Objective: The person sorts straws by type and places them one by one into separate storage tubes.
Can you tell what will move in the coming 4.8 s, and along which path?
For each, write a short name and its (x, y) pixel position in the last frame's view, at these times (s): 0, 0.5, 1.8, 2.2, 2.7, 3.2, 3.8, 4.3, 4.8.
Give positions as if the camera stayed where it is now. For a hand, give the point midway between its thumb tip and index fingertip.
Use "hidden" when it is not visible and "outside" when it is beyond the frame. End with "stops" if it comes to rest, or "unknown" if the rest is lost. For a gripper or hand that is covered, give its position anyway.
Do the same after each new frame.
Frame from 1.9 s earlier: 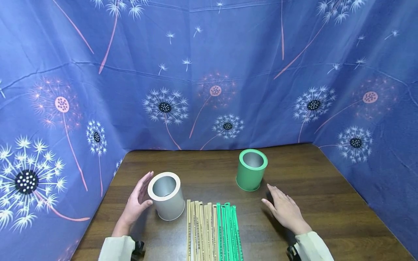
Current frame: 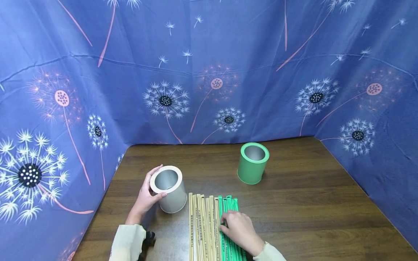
tan paper-wrapped straw: (217, 228) (217, 228) (215, 226) (216, 210) (219, 194) (218, 186) (211, 169) (209, 168) (207, 162)
right hand: (224, 229) (224, 234) (221, 232) (221, 211) (223, 195) (221, 188) (212, 173) (210, 170) (207, 164)

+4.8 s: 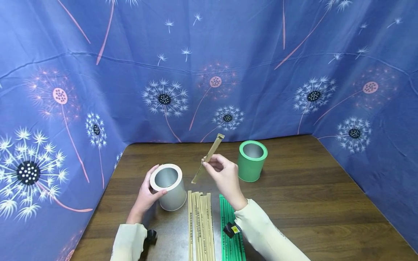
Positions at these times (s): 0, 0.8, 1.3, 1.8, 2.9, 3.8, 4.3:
tan paper-wrapped straw: (207, 159) (198, 155) (189, 163) (185, 168) (168, 175) stops
right hand: (207, 162) (193, 159) (186, 166) (185, 171) (188, 174) (202, 176) (209, 183)

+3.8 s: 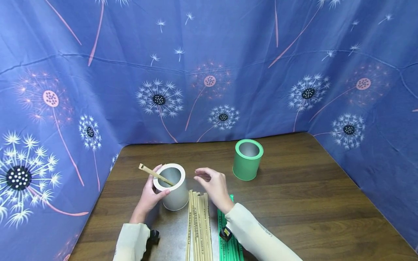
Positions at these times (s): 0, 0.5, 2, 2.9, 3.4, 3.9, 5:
tan paper-wrapped straw: (208, 225) (208, 225) (208, 225) (208, 225) (208, 225) (206, 224) (207, 216)
right hand: (198, 176) (205, 183) (211, 213) (211, 222) (211, 224) (209, 226) (209, 214)

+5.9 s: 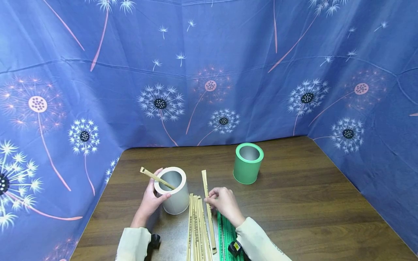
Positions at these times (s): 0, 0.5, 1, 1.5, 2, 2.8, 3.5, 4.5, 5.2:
tan paper-wrapped straw: (208, 208) (209, 201) (209, 197) (208, 192) (209, 182) (207, 173) (205, 163) (195, 158) (188, 163)
right hand: (210, 202) (211, 195) (211, 193) (210, 189) (210, 180) (208, 173) (206, 163) (195, 160) (188, 165)

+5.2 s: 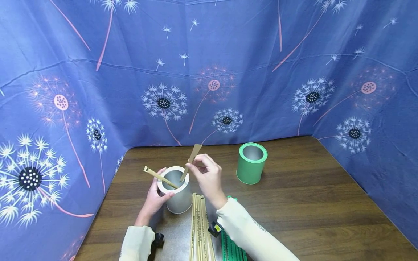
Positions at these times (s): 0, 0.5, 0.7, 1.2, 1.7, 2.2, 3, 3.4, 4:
tan paper-wrapped straw: (189, 165) (181, 167) (178, 170) (177, 173) (177, 175) (166, 179) stops
right hand: (191, 165) (187, 167) (186, 170) (183, 174) (183, 175) (189, 175) (208, 184) (209, 193) (210, 212)

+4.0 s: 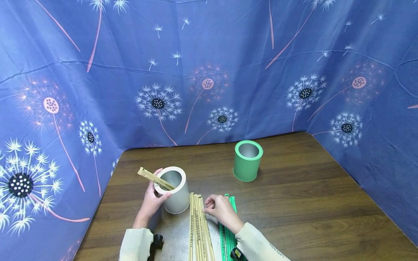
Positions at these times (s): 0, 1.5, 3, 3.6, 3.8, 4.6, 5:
tan paper-wrapped straw: (206, 227) (206, 228) (210, 226) (211, 218) (211, 217) (210, 209) (209, 205)
right hand: (208, 211) (211, 226) (214, 220) (215, 211) (214, 210) (213, 201) (213, 197)

